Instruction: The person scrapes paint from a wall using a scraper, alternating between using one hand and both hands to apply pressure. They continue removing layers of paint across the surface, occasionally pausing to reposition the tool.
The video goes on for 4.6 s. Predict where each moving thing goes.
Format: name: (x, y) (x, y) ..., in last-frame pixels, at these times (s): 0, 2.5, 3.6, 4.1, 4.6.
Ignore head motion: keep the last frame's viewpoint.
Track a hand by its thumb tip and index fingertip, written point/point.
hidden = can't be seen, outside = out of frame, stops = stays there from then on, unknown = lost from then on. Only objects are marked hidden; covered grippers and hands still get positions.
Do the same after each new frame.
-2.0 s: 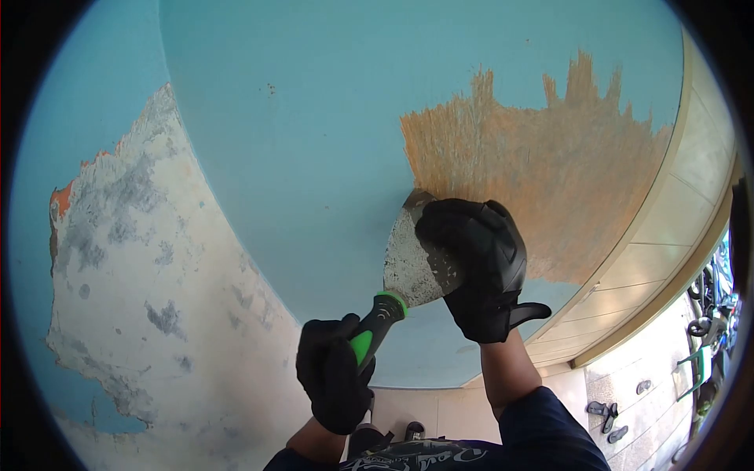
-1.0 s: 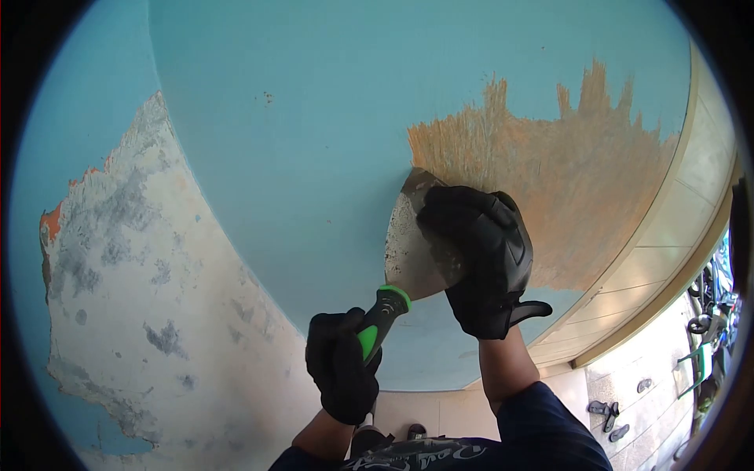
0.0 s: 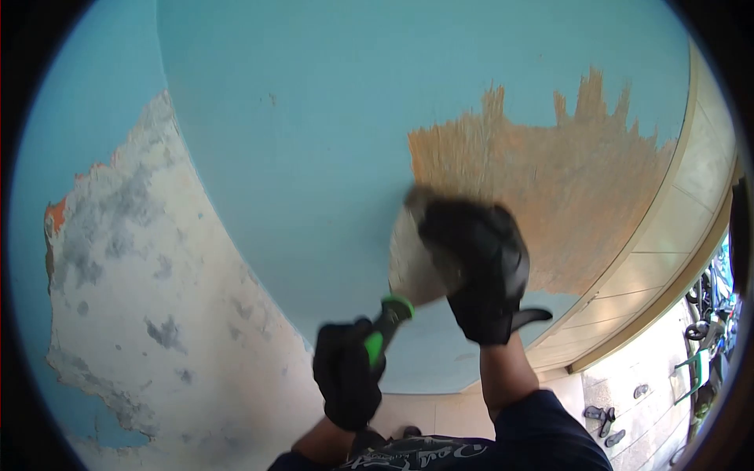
metal paint scraper with green and black handle: (406, 283) (472, 406) (454, 270) (432, 356) (418, 381)
left hand: (354, 342)/(363, 332) (459, 436)/(451, 429) (460, 261)/(471, 290) (437, 358)/(446, 363) (426, 419)/(436, 396)
right hand: (440, 257)/(435, 238) (468, 413)/(465, 413) (446, 332)/(437, 311) (468, 390)/(483, 365) (434, 364)/(421, 349)

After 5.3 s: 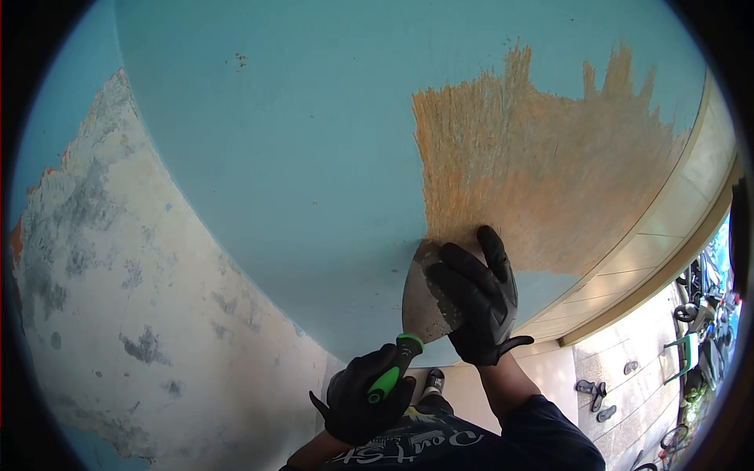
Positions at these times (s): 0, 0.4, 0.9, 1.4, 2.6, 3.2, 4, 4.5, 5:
metal paint scraper with green and black handle: (418, 320) (415, 321) (421, 315) (415, 317) (418, 316) (418, 316) (421, 320) (416, 301) (418, 316)
left hand: (406, 385)/(388, 350) (404, 381)/(385, 350) (398, 374)/(384, 344) (398, 375)/(382, 346) (400, 375)/(385, 342) (403, 378)/(383, 343) (401, 381)/(387, 348) (397, 356)/(382, 330) (397, 375)/(384, 345)
right hand: (441, 293)/(436, 273) (437, 293)/(429, 274) (444, 286)/(439, 266) (441, 288)/(439, 272) (441, 286)/(443, 272) (440, 286)/(442, 272) (440, 288)/(441, 277) (436, 271)/(437, 259) (433, 288)/(437, 275)

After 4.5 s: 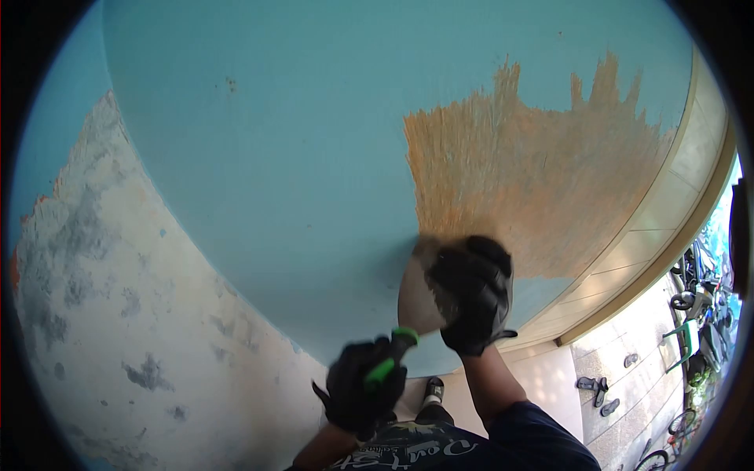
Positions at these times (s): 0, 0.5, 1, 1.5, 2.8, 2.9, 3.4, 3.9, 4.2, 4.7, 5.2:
left hand: (397, 370)/(381, 345) (399, 388)/(384, 360) (395, 364)/(379, 341) (401, 387)/(388, 359) (404, 391)/(387, 360) (402, 390)/(386, 360) (410, 379)/(386, 349) (413, 391)/(383, 362) (405, 389)/(386, 361) (406, 386)/(388, 358) (406, 386)/(391, 364)
right hand: (431, 285)/(432, 274) (429, 302)/(432, 289) (428, 285)/(436, 271) (432, 299)/(438, 290) (435, 297)/(435, 288) (433, 297)/(437, 290) (437, 286)/(445, 272) (433, 300)/(437, 294) stops

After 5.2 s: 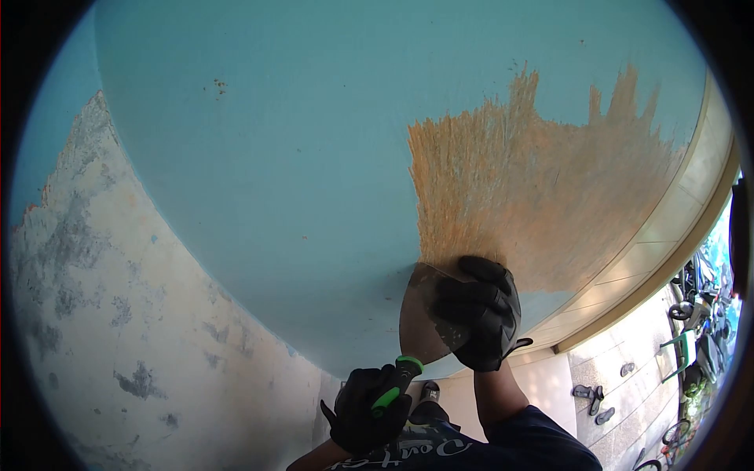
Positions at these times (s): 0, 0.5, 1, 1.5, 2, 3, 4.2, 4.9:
metal paint scraper with green and black handle: (418, 343) (422, 340) (416, 342) (418, 338) (416, 342) (413, 334) (415, 321) (413, 327)
left hand: (402, 400)/(387, 377) (402, 393)/(389, 373) (398, 398)/(384, 376) (401, 394)/(383, 373) (403, 397)/(384, 377) (389, 392)/(376, 374) (387, 378)/(373, 360) (395, 387)/(371, 368)
right hand: (436, 319)/(442, 308) (445, 314)/(448, 300) (439, 316)/(443, 306) (441, 306)/(443, 295) (439, 317)/(442, 304) (438, 310)/(446, 298) (446, 283)/(451, 274) (448, 279)/(453, 267)

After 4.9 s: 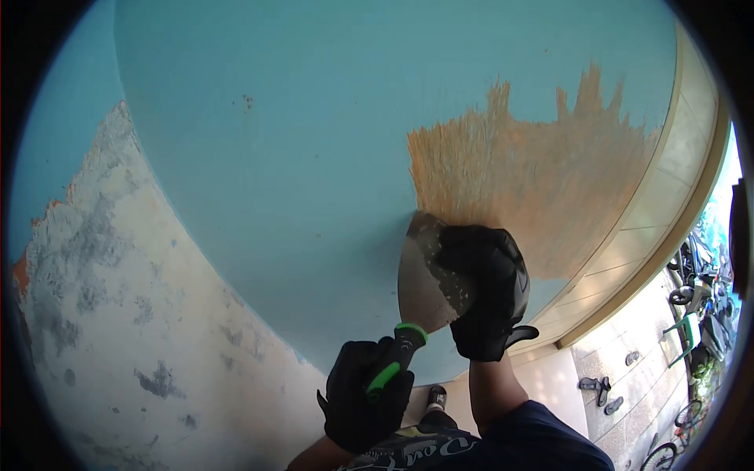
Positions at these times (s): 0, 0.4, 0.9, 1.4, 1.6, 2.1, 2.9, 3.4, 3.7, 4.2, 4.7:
metal paint scraper with green and black handle: (419, 309) (414, 279) (417, 288) (418, 278) (421, 278) (421, 281) (419, 275) (418, 255) (421, 276) (416, 276) (415, 269)
left hand: (407, 371)/(384, 351) (398, 366)/(370, 343) (405, 362)/(381, 342) (399, 355)/(377, 340) (404, 352)/(380, 337) (404, 349)/(384, 340) (403, 354)/(380, 340) (400, 338)/(378, 322) (406, 350)/(381, 339) (394, 347)/(371, 334) (388, 343)/(373, 328)
right hand: (447, 262)/(451, 251) (448, 259)/(451, 246) (445, 245)/(453, 242) (457, 219)/(464, 204) (462, 216)/(469, 202) (462, 220)/(458, 205) (460, 210)/(462, 202) (463, 206)/(469, 190) (460, 208)/(468, 194) (459, 208)/(458, 194) (458, 203)/(461, 193)

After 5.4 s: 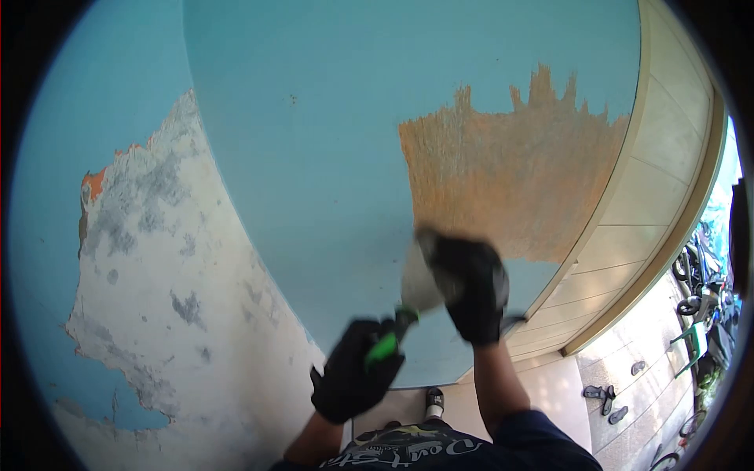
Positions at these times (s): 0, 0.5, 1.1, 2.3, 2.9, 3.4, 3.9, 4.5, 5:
metal paint scraper with green and black handle: (415, 297) (423, 408) (440, 390) (471, 352) (449, 320) (432, 311) (432, 310) (432, 309) (421, 300)
left hand: (397, 353)/(382, 330) (420, 421)/(426, 406) (423, 405)/(425, 401) (484, 354)/(481, 358) (450, 372)/(428, 343) (432, 363)/(415, 340) (432, 361)/(417, 338) (430, 360)/(416, 337) (413, 341)/(406, 325)
right hand: (443, 269)/(438, 256) (419, 406)/(425, 380) (441, 389)/(442, 372) (506, 354)/(495, 340) (463, 291)/(456, 268) (476, 261)/(464, 280) stops

